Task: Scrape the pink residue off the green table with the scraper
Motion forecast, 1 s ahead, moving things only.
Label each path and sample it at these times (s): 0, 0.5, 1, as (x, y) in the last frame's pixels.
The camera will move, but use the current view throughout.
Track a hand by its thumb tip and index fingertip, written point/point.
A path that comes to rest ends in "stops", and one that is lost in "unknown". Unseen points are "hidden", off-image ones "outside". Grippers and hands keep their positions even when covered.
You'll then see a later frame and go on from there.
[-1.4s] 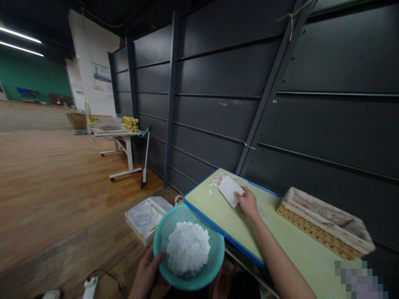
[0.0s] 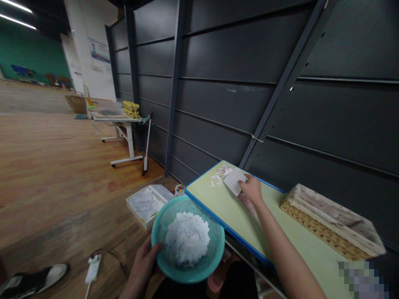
white flat scraper card: (235, 181) (232, 182) (224, 182)
right hand: (241, 181)/(240, 176) (238, 185)/(237, 178) (231, 185)/(229, 179)

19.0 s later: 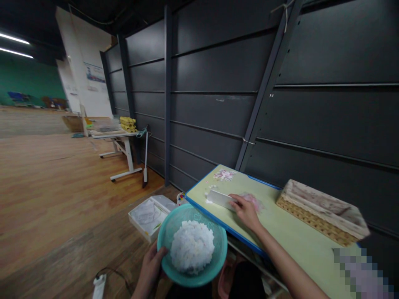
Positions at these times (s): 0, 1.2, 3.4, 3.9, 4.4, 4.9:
white flat scraper card: (220, 199) (209, 205) (217, 189) (217, 197) (215, 184) (208, 186)
small white paper scraps: (209, 201) (198, 205) hidden hidden hidden hidden
right hand: (232, 201)/(227, 198) (222, 209)/(215, 205) (227, 190)/(222, 184) (229, 204)/(223, 198) (225, 190)/(220, 185) (219, 186)/(214, 181)

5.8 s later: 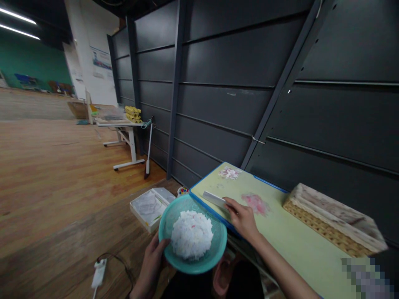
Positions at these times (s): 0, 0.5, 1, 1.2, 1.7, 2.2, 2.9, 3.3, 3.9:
white flat scraper card: (215, 200) (233, 182) (227, 181) (225, 177) (227, 188) (219, 190) (224, 196) (256, 198) (234, 178)
teal plastic colander of paper scraps: (193, 235) (209, 251) (227, 268) (227, 263) (228, 269) (228, 267) (233, 278) (234, 286) (231, 279)
right hand: (228, 208)/(221, 202) (242, 184)/(240, 180) (235, 186)/(232, 184) (234, 181)/(231, 178) (238, 192)/(236, 193) (231, 192)/(224, 191) (228, 201)/(229, 188) (261, 202)/(262, 190) (242, 180)/(235, 169)

